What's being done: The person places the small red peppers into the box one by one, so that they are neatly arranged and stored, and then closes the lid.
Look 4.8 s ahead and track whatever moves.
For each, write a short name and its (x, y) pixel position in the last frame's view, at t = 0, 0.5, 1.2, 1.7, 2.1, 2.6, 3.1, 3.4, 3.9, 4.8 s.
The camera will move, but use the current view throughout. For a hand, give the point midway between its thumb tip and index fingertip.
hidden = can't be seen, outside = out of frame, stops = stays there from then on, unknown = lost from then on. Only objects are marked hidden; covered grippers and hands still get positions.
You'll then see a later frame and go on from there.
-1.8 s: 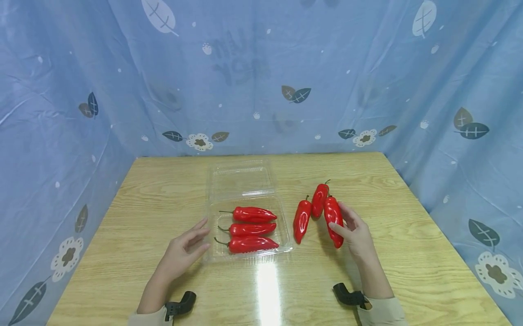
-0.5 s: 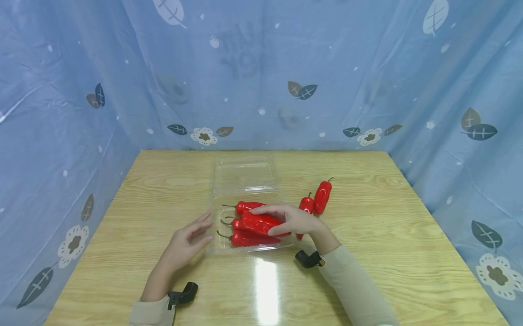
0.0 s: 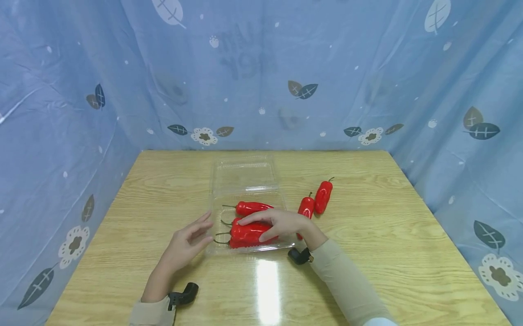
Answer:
right hand: (249, 235) (248, 234) (248, 227) (259, 213) (278, 202) (311, 188) (331, 185) (335, 188) (329, 191) (329, 191)

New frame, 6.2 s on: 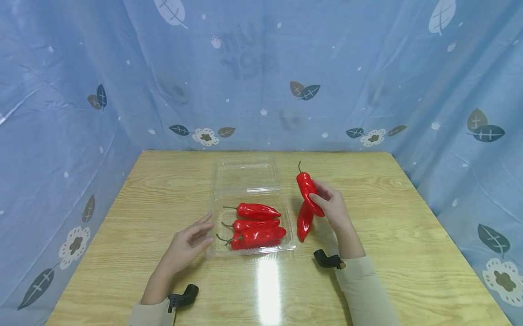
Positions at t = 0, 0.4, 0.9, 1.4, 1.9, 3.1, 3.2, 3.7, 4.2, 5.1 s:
red pepper: (309, 193) (304, 195) (299, 196) (291, 199) (279, 203) (256, 217) (256, 220) (257, 222) stops
right hand: (312, 188) (307, 190) (301, 192) (292, 197) (279, 201) (254, 217) (254, 219) (253, 218) (255, 211) (298, 196)

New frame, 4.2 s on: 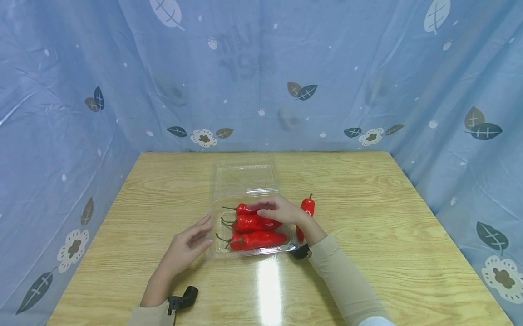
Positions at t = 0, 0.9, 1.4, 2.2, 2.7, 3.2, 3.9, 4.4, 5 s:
right hand: (253, 211) (296, 196) (313, 199) (312, 206) (303, 207) (304, 206) (305, 205) stops

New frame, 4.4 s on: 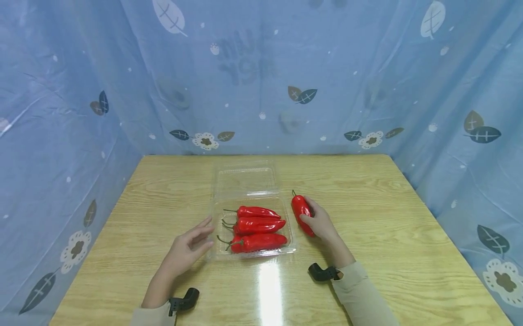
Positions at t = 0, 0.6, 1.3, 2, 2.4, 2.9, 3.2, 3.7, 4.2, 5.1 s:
red pepper: (303, 215) (304, 211) (295, 201) (271, 201) (259, 204) (257, 211) (256, 210) (260, 214) stops
right hand: (304, 206) (304, 204) (294, 196) (268, 200) (256, 204) (253, 210) (252, 211) (252, 205) (266, 192) (287, 180)

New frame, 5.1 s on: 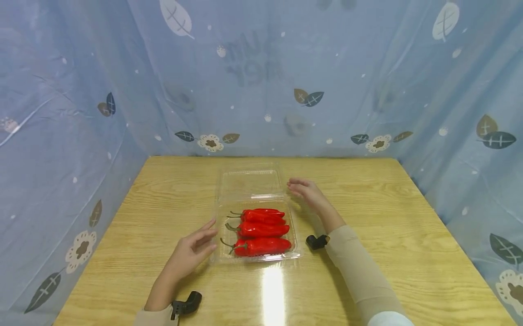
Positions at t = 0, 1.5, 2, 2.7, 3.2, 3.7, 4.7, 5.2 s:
clear plastic box with hinged lid: (254, 213) (255, 208) (255, 207) (256, 210) (258, 220) (257, 228) stops
right hand: (292, 183) (292, 181) (294, 183) (298, 190) (302, 200) (304, 207) (300, 219) (299, 224)

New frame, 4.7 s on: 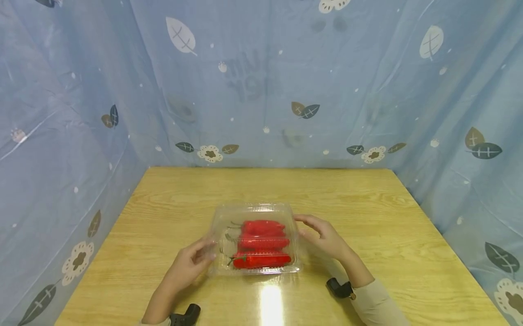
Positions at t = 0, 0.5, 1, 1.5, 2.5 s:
left hand: (216, 251) (215, 249) (208, 241) (210, 245) (217, 256)
right hand: (298, 227) (297, 232) (296, 241) (294, 244) (291, 249)

